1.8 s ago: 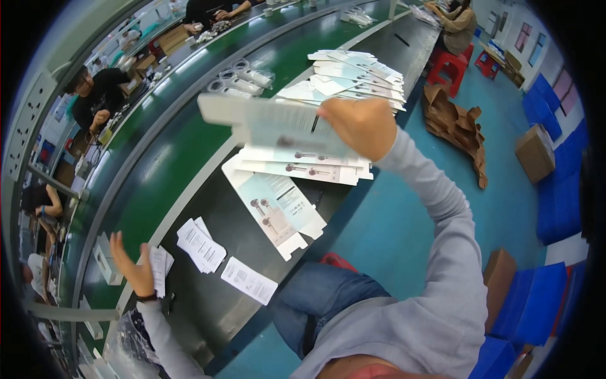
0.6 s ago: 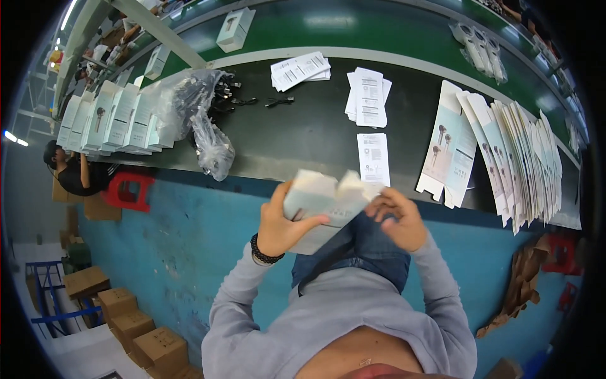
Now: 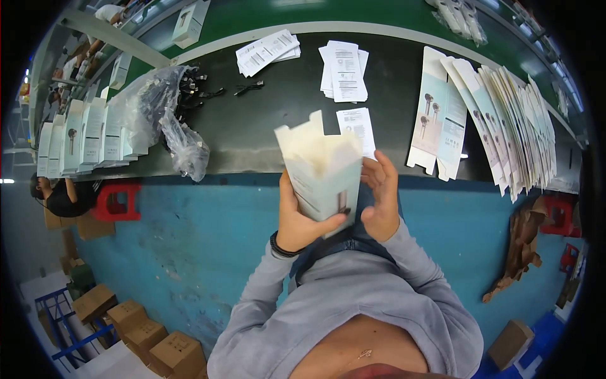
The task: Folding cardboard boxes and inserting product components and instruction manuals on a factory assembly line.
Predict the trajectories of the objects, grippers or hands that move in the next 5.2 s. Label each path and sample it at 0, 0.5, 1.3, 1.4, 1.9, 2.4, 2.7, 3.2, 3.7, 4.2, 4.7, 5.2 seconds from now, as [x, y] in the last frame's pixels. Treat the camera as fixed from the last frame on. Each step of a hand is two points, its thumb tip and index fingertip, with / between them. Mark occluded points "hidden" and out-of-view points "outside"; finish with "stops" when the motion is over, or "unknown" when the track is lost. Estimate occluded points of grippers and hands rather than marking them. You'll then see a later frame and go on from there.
mint and white product box: [324, 175] [334, 197] [324, 215] [325, 214] [328, 241] [281, 214] [297, 209] [305, 198] [315, 186] [303, 184] [318, 186] [313, 197]
white instruction leaflet: [356, 130] [356, 130] [356, 130] [356, 130] [356, 130] [358, 140] [355, 137] [364, 134] [373, 131] [366, 137] [363, 143] [302, 151]
left hand: [340, 225]/[303, 160] [337, 242]/[324, 175] [359, 257]/[297, 232] [360, 258]/[307, 228] [256, 259]/[308, 181] [282, 269]/[286, 211] [292, 260]/[290, 205] [301, 250]/[294, 187] [313, 233]/[295, 177] [305, 228]/[282, 177] [310, 232]/[292, 177] [299, 241]/[288, 185]
right hand: [346, 213]/[371, 154] [327, 232]/[340, 174] [334, 210]/[322, 189] [333, 210]/[325, 181] [326, 267]/[305, 251] [368, 176]/[361, 149] [375, 169]/[369, 154] [374, 166]/[374, 158] [425, 130]/[411, 117] [384, 163]/[378, 156] [419, 128]/[405, 116] [343, 123]/[321, 122]

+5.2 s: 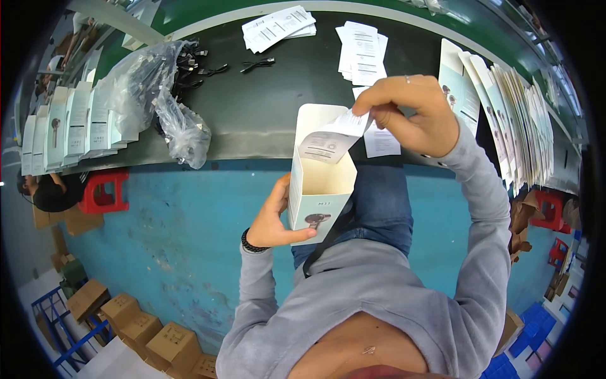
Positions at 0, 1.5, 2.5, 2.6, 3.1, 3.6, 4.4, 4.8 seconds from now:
mint and white product box: [321, 185] [250, 73] outside outside stops
mint and white product box: [489, 114] [489, 114] [489, 114] [489, 114] [491, 111] [343, 266] [367, 226] [363, 187]
left hand: [315, 233]/[301, 173] [251, 98]/[246, 70] outside [282, 11]/outside [313, 130]/[310, 86] [411, 199]/[467, 224] [358, 239]/[370, 175] [343, 223]/[335, 159]
right hand: [383, 111]/[362, 108] [477, 120]/[475, 80] [504, 165]/[507, 151] [503, 160]/[506, 149] [490, 137]/[492, 133] [474, 179]/[471, 173] [399, 210]/[388, 194] [366, 202]/[362, 165]

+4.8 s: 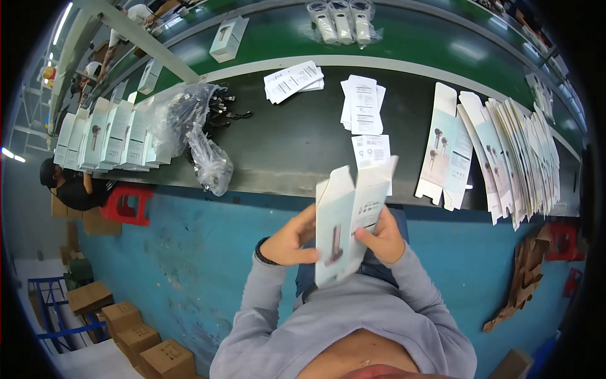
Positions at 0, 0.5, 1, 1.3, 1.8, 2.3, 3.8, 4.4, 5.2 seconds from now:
mint and white product box: [348, 220] [349, 197] [337, 219] [337, 220] [333, 223] [324, 254] [304, 249] [331, 211] [307, 214]
white instruction leaflet: [372, 153] [372, 153] [372, 153] [372, 153] [372, 153] [372, 153] [375, 171] [395, 151] [303, 221]
left hand: [329, 248]/[330, 197] [347, 239]/[316, 185] [339, 234]/[332, 198] [336, 232]/[315, 213] [357, 277]/[326, 233] [265, 235]/[296, 193] [281, 281]/[297, 231] [323, 249]/[316, 195] [307, 255]/[295, 203]
right hand: [354, 235]/[354, 203] [341, 234]/[368, 173] [344, 241]/[350, 195] [347, 237]/[346, 209] [335, 226]/[340, 200] [342, 261]/[318, 242] [387, 203]/[385, 187] [427, 169]/[423, 159] [309, 137]/[302, 123]

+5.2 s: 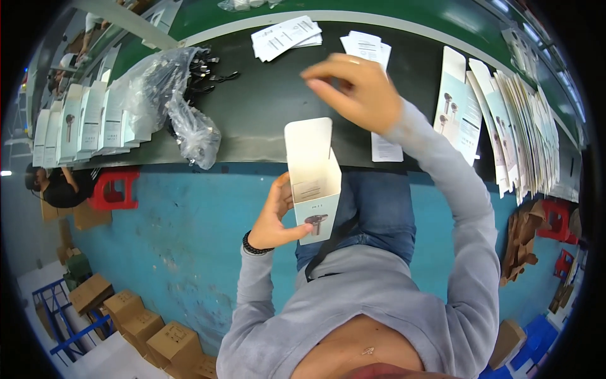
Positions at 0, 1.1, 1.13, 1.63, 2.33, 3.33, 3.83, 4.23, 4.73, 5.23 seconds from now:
mint and white product box: [314, 185] [316, 169] [318, 165] outside outside outside stops
mint and white product box: [458, 109] [458, 109] [458, 109] [458, 109] [454, 115] [355, 195] [360, 198] [394, 192] [379, 197] [379, 202]
short black USB cable: [226, 78] [323, 185] [317, 183] hidden hidden hidden hidden hidden hidden hidden
left hand: [313, 229]/[296, 171] [306, 220]/[281, 166] [305, 221]/[281, 164] outside outside [346, 212]/[327, 133] [364, 245]/[375, 150] [383, 233]/[355, 158] [367, 213]/[363, 176] [368, 217]/[353, 204]
right hand: [314, 96]/[306, 79] [351, 185]/[326, 153] [352, 187]/[326, 146] [512, 138]/[520, 119] [437, 185]/[445, 159] [420, 222]/[424, 191] [390, 209]/[385, 179] [382, 233]/[420, 154] [371, 221]/[387, 165] [385, 214]/[376, 189]

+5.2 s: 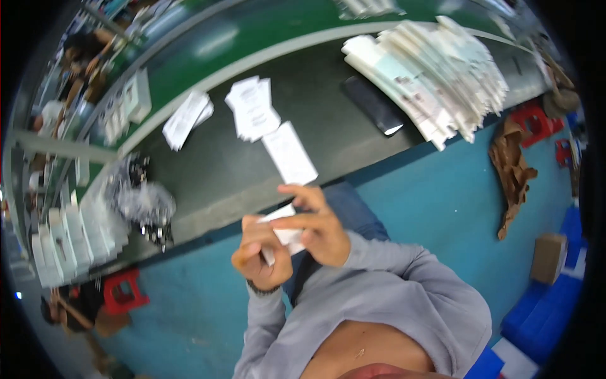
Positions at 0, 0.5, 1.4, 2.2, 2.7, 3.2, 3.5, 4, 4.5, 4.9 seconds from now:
mint and white product box: [282, 232] [274, 237] [254, 262] [278, 224] [286, 222] [226, 267] [218, 272] [234, 249] [152, 116] [157, 77]
white instruction leaflet: [290, 153] [290, 153] [298, 153] [318, 148] [295, 190] [236, 269] [230, 274] hidden hidden hidden
left hand: [288, 245]/[250, 245] [322, 274]/[246, 249] [262, 315]/[274, 267] [292, 257]/[268, 218] [295, 261]/[270, 217] [263, 285]/[238, 262] [254, 286]/[228, 268] [261, 269]/[233, 245] [147, 126]/[151, 118] [142, 71]/[150, 76]
right hand: [299, 237]/[283, 219] [287, 236]/[274, 202] [325, 188]/[309, 172] [344, 151]/[348, 146] [327, 168]/[306, 166] [192, 224]/[175, 220] [175, 223]/[168, 218] [248, 263]/[215, 248] [429, 90]/[429, 64] [440, 130]/[446, 103]

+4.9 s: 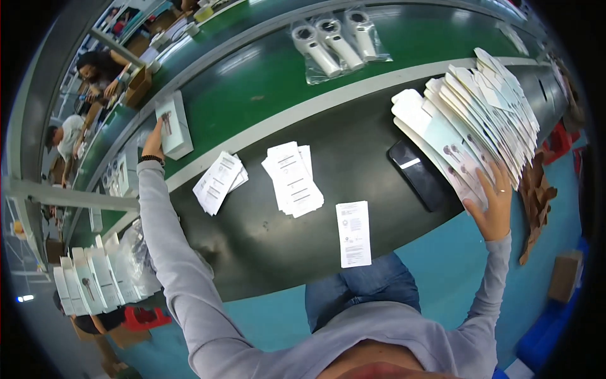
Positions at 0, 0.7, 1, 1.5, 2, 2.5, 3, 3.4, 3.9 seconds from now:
mint and white product box: [174, 125] [152, 178] stops
mint and white product box: [445, 147] [380, 172] [322, 302] [315, 305] [301, 288] [342, 290] [341, 305] [329, 306] [327, 309]
left hand: [157, 119]/[167, 122] [299, 269]/[283, 248] [332, 335]/[356, 325] [325, 327]/[295, 304] [334, 335]/[313, 282] [362, 343]/[324, 315] [338, 321]/[317, 332] [331, 319]/[327, 327] [358, 347]/[290, 347]
right hand: [474, 196]/[483, 169] [469, 230]/[470, 226] [377, 320]/[358, 305] [363, 320]/[345, 293] [343, 306]/[344, 264] [348, 331]/[356, 272] [367, 320]/[356, 293] [345, 314]/[334, 304] [334, 318]/[324, 285]

